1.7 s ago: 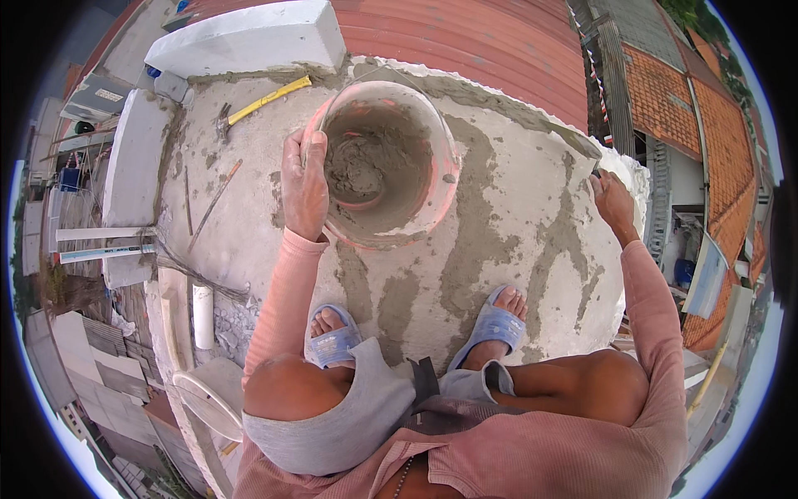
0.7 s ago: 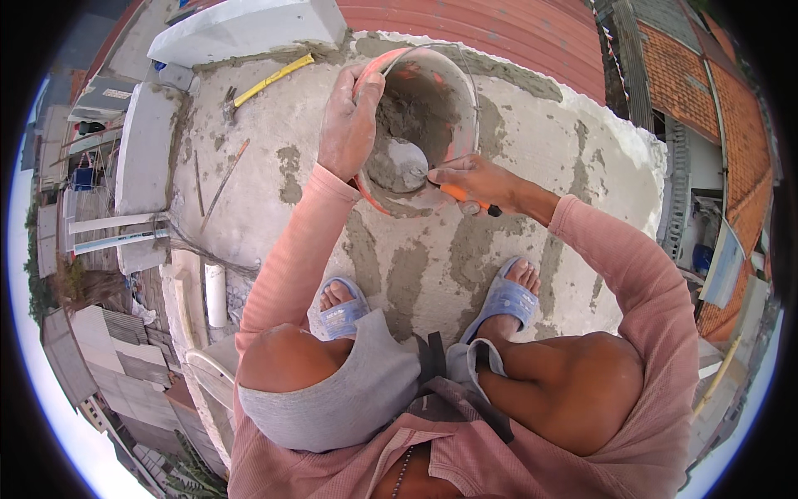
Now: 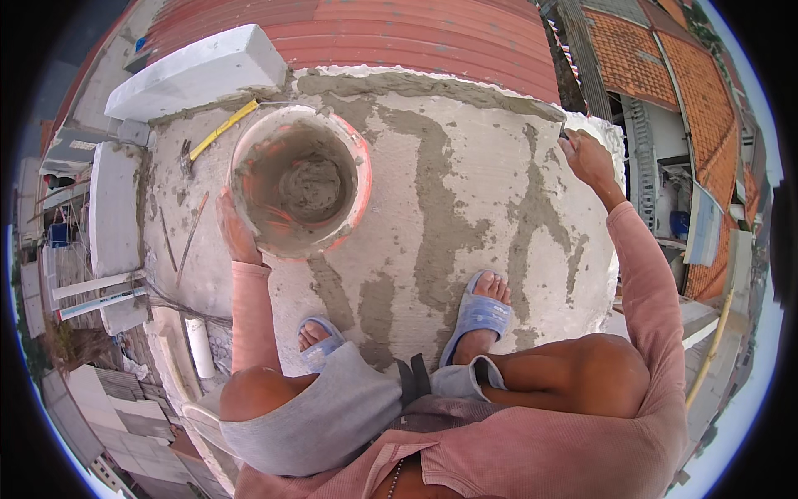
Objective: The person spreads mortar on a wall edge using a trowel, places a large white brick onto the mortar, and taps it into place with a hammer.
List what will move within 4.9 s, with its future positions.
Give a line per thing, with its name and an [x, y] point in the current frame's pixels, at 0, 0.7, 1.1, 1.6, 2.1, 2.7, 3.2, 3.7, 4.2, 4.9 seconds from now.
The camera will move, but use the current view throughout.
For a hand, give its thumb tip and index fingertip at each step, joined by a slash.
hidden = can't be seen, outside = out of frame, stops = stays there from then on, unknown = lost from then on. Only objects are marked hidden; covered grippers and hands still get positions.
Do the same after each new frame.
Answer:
orange mortar bucket: [301, 182] [334, 170] [354, 174] [352, 180] [303, 180] [291, 186] [329, 158] [308, 166] [311, 175] [331, 165]
trowel with orange handle: [557, 125] [548, 111] [405, 144] [378, 217] [464, 196] [592, 135] [497, 157] [466, 258] [400, 245] [444, 219]
left hand: [223, 194]/[239, 186] [265, 142]/[279, 139] [344, 120]/[347, 115] [303, 141]/[311, 132] [226, 184]/[241, 173] [225, 204]/[233, 193] [269, 142]/[268, 139] [237, 168]/[240, 161] [245, 183]/[247, 175] [295, 132]/[293, 124]
right hand: [560, 140]/[564, 134] [555, 142]/[555, 129] [431, 175]/[428, 164] [382, 224]/[394, 235] [484, 193]/[470, 207] [592, 157]/[598, 149] [500, 189]/[499, 173] [474, 295]/[476, 278] [440, 244]/[424, 282] [474, 247]/[464, 222]

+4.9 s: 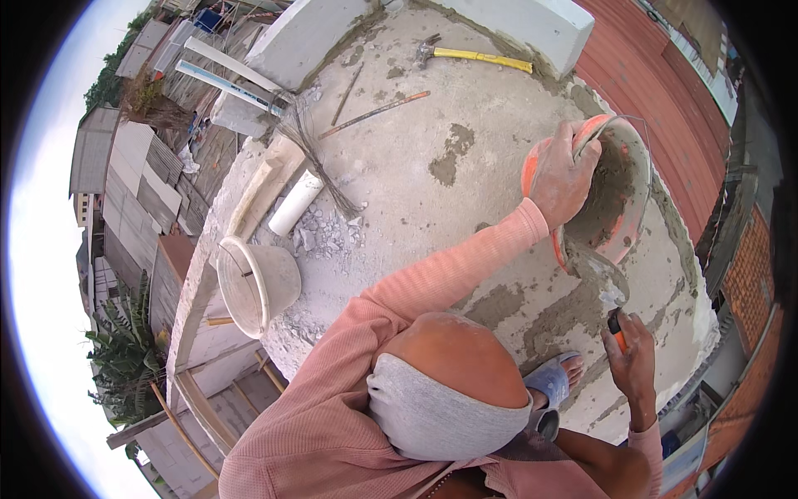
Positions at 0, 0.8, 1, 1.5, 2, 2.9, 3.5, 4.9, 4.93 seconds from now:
orange mortar bucket: [594, 193] [597, 209] [600, 219] [599, 207] [604, 214] [600, 210] [617, 225] [610, 227] [609, 225]
trowel with orange handle: [610, 299] [654, 242] [640, 219] [661, 202] [641, 217] [615, 234] [625, 244] [622, 243] [615, 249]
left hand: [595, 146]/[586, 133] [576, 149]/[581, 148] [582, 154]/[586, 155] [573, 132]/[581, 138] [592, 137]/[598, 144] [590, 134]/[594, 139] [620, 159]/[621, 163] [592, 156]/[594, 157] [592, 154]/[594, 155]
right hand: [610, 337]/[620, 314] [640, 283]/[650, 272] [620, 254]/[631, 249] [641, 244]/[651, 235] [630, 284]/[635, 271] [612, 293]/[612, 273] [614, 293]/[621, 271] [598, 295]/[606, 277] [592, 297]/[601, 278]

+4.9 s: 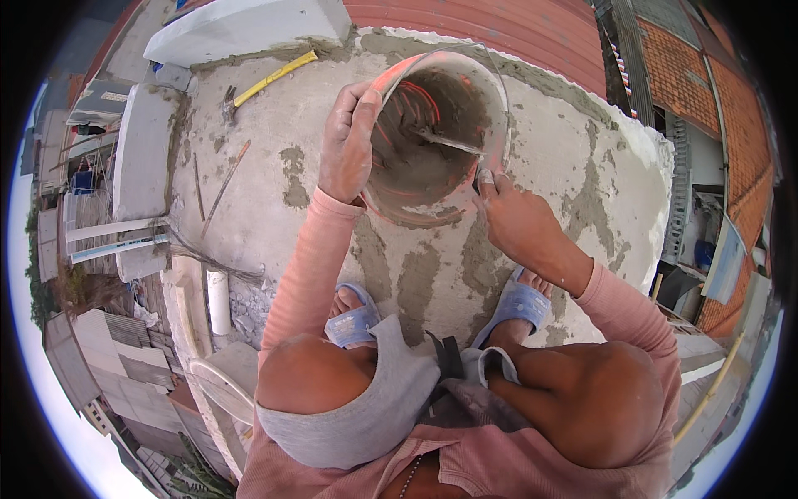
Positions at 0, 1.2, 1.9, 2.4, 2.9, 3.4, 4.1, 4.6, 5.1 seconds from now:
orange mortar bucket: [433, 140] [346, 139] [288, 168] [288, 168] hidden hidden hidden hidden hidden
trowel with orange handle: [474, 152] [396, 151] [396, 151] hidden hidden hidden hidden hidden hidden
left hand: [372, 91]/[383, 87] [269, 153]/[275, 134] [188, 151]/[197, 143] [726, 251]/[721, 238] [612, 378]/[621, 376] [545, 417]/[544, 411] [554, 448]/[564, 449] [551, 452]/[556, 437] [561, 450]/[553, 435]
right hand: [489, 210]/[488, 186] [524, 148]/[525, 144] [552, 358]/[529, 360] [626, 332]/[604, 335] [588, 434]/[575, 434] [448, 418]/[445, 413] [469, 431]/[470, 433] [461, 424]/[462, 425] [462, 427]/[464, 426]

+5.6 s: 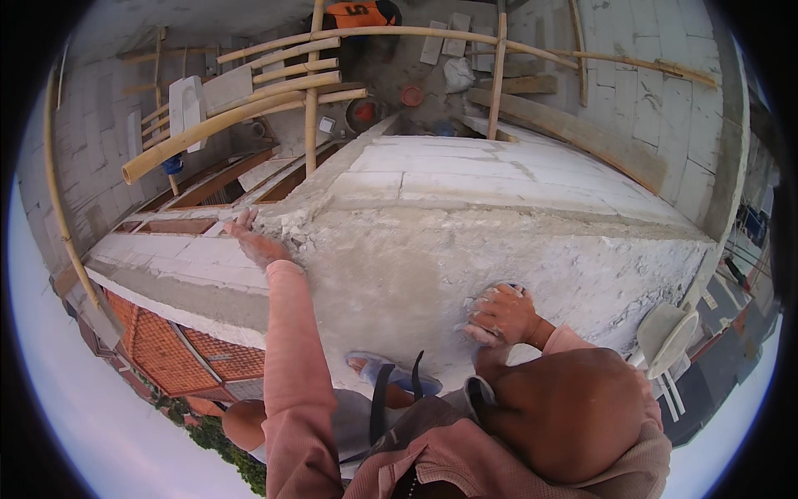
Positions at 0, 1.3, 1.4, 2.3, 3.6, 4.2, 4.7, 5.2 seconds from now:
left hand: [222, 227]/[245, 208] [220, 231]/[240, 212] [220, 231]/[239, 212] [220, 234]/[238, 215] [228, 194]/[248, 189] [213, 186]/[224, 193] [236, 183]/[259, 186] [259, 167]/[275, 164]
right hand: [473, 331]/[477, 323] [456, 129]/[451, 115] [455, 132]/[454, 114] [440, 218]/[440, 204] [572, 312]/[588, 247] [749, 346]/[756, 305] [706, 335]/[705, 291] [507, 191]/[518, 159]

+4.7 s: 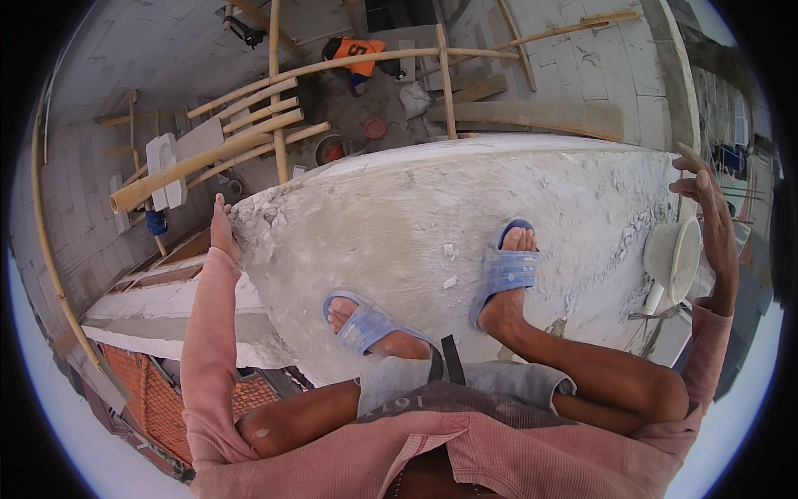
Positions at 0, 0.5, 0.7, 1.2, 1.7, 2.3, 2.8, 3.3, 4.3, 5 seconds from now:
large white brick: hidden [273, 105] [273, 105] [273, 105] [273, 105] [273, 105] [273, 105] [273, 105] [325, 105] [285, 124]
left hand: [218, 194]/[241, 200] [237, 168]/[252, 172] [254, 183]/[264, 187] [246, 186]/[264, 196] [247, 191]/[261, 200] [236, 198]/[251, 200] [226, 199]/[242, 205] [212, 209]/[230, 213] [213, 209]/[228, 214] [224, 194]/[242, 203]
right hand: [702, 170]/[682, 148] [450, 110]/[457, 93] [387, 159]/[400, 145] [398, 178]/[399, 159] [421, 160]/[425, 168] [417, 170]/[428, 168] [421, 116]/[430, 112] [425, 123]/[415, 115] [417, 82]/[405, 70] [397, 123]/[381, 110]

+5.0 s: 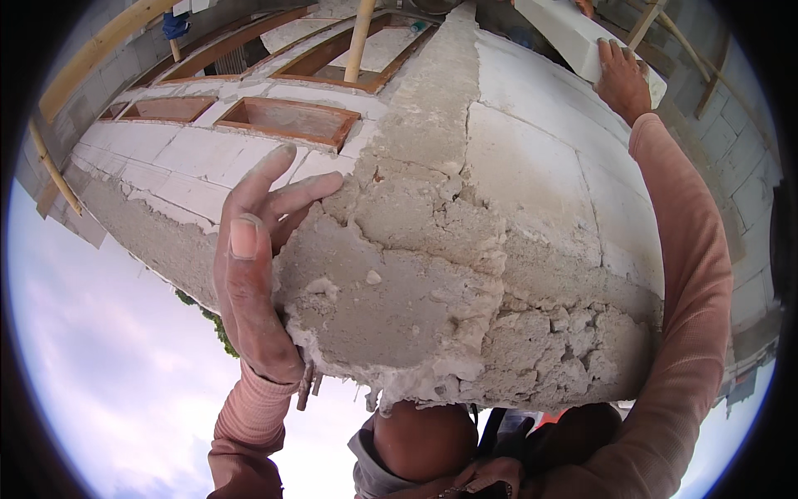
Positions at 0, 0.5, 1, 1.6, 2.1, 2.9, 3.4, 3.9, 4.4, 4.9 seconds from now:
large white brick: [583, 41] hidden hidden outside [607, 443] [587, 442] [504, 444] [492, 461] [473, 421] [474, 402]
left hand: [220, 222]/[283, 158] [312, 183]/[313, 129] [317, 96]/[305, 73] [402, 146]/[327, 88] [337, 136]/[279, 77] [627, 456]/[659, 436] outside/[560, 497] outside/[536, 493] [496, 444]/[489, 437] [498, 417]/[482, 415]
right hand: [609, 75]/[602, 41] [717, 151]/[749, 107] unknown

